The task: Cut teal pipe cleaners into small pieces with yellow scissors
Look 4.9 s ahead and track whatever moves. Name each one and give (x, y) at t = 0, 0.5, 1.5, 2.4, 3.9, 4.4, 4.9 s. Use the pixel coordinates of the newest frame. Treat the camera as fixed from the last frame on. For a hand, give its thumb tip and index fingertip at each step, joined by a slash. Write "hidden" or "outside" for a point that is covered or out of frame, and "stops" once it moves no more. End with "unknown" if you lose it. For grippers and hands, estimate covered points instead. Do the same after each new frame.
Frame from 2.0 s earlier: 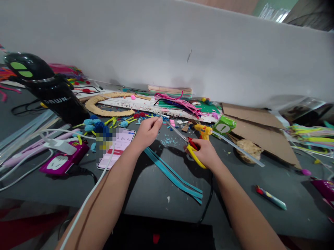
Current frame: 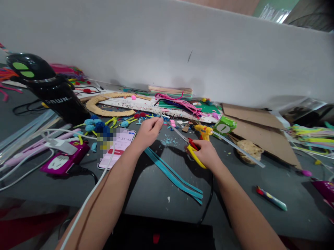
left hand: (164, 119)/(158, 130) (164, 120)/(156, 130) (163, 121)/(158, 130) (167, 128)/(166, 127) (164, 122)/(164, 125) (164, 121)/(162, 127) (163, 120)/(161, 127)

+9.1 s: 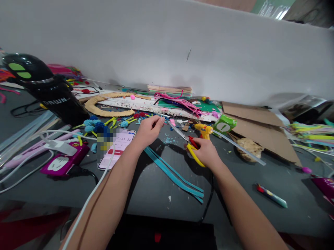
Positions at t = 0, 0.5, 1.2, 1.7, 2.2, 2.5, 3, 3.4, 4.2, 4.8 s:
left hand: (164, 119)/(160, 129) (164, 119)/(160, 129) (165, 119)/(160, 129) (164, 119)/(159, 129) (159, 117)/(155, 126) (146, 113)/(145, 121) (146, 114)/(145, 121) (147, 113)/(147, 121) (162, 120)/(157, 128) (154, 118)/(151, 127)

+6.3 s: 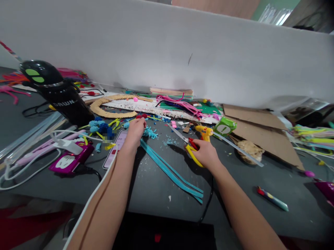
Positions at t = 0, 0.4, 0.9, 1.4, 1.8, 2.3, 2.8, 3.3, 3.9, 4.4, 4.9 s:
short teal pipe cleaner piece: hidden (157, 120) (165, 121) stops
left hand: (145, 120)/(146, 125) (156, 118)/(154, 127) (164, 122)/(160, 130) stops

